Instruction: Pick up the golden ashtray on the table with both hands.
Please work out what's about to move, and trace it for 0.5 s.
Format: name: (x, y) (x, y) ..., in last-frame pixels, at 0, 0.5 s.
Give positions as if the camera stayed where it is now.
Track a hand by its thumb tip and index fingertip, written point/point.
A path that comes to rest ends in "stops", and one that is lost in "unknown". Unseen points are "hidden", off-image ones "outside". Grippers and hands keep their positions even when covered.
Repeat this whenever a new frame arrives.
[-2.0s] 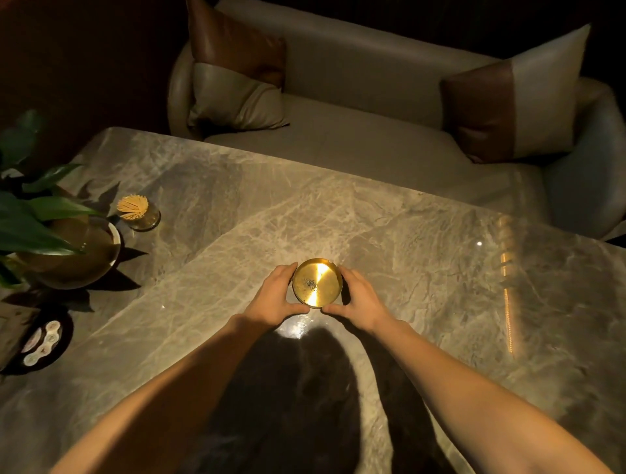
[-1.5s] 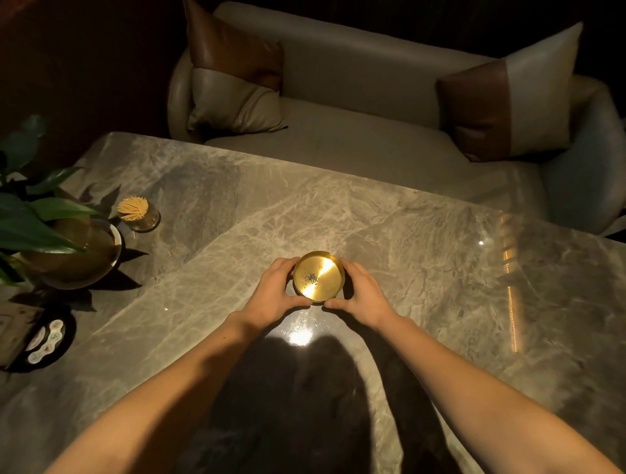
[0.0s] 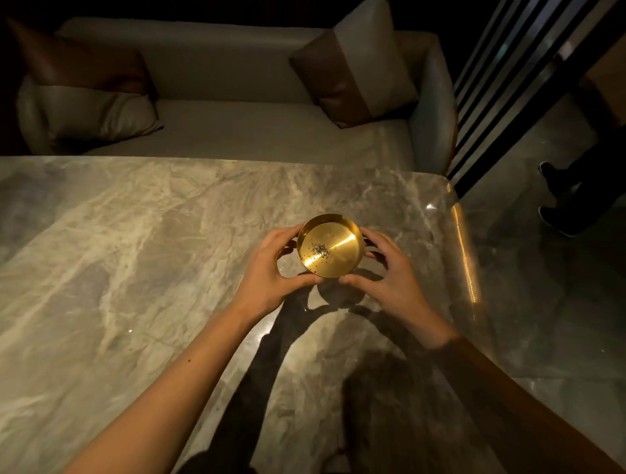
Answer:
golden ashtray: (331, 246) (387, 254)
left hand: (324, 281)/(309, 227) (380, 290)/(373, 234)
right hand: (338, 281)/(354, 228) (393, 287)/(419, 241)

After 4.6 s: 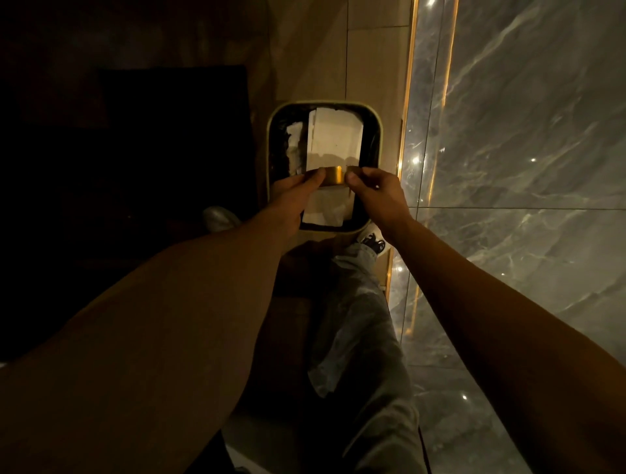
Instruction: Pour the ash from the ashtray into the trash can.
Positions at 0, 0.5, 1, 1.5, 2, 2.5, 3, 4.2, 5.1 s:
left hand: (325, 172)/(324, 175) (324, 153)/(317, 173) (323, 162)/(307, 144) (340, 206)/(327, 143) (338, 207)/(336, 145) (341, 204)/(328, 144) (350, 212)/(331, 158) (347, 206)/(327, 151) (350, 206)/(331, 155)
right hand: (350, 174)/(350, 172) (352, 167)/(357, 165) (356, 173)/(353, 157) (362, 176)/(354, 163) (366, 180)/(359, 171) (348, 184)/(347, 154) (353, 197)/(344, 163) (353, 193)/(340, 159) (361, 186)/(346, 149)

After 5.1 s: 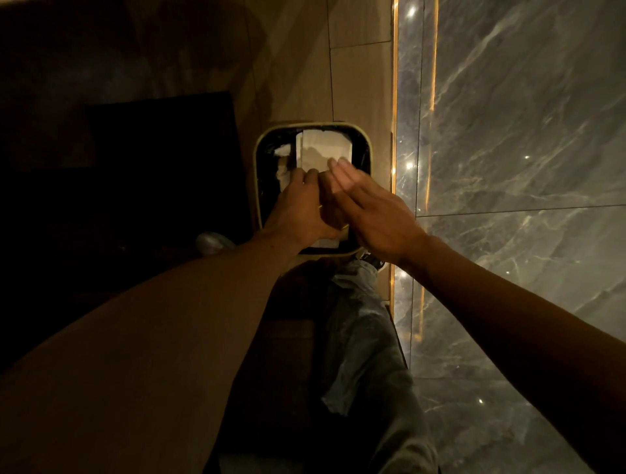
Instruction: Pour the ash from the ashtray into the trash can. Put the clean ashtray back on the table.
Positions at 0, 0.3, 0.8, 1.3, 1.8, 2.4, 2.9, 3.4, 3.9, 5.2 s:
golden ashtray: (329, 198) (327, 199) (327, 199) (331, 202) (339, 220) (367, 181) hidden hidden hidden hidden
left hand: (344, 231)/(320, 179) (344, 231)/(320, 176) (344, 229)/(315, 174) (349, 217)/(307, 182) (318, 196)/(320, 202) (365, 242)/(333, 132) unknown
right hand: (353, 210)/(335, 174) (344, 207)/(331, 176) (344, 214)/(338, 173) (355, 207)/(348, 183) (365, 208)/(355, 213) (398, 192)/(401, 156) unknown

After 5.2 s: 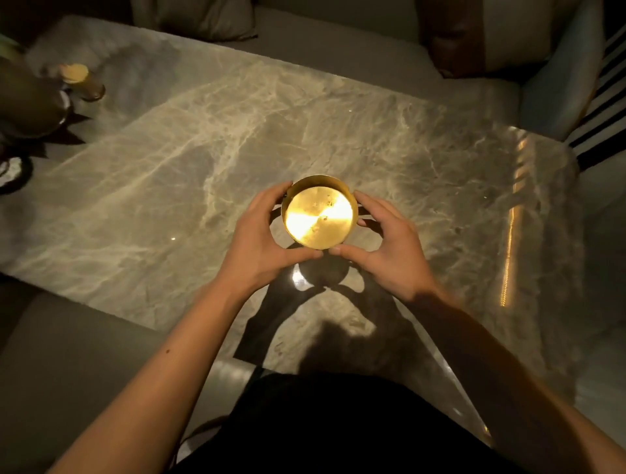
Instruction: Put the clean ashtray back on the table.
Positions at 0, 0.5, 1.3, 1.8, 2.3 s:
golden ashtray: (319, 212) (208, 222) outside outside outside
left hand: (322, 254)/(293, 185) (221, 260)/(180, 204) outside outside outside
right hand: (330, 250)/(347, 192) (229, 255)/(233, 198) outside/(10, 198) outside outside

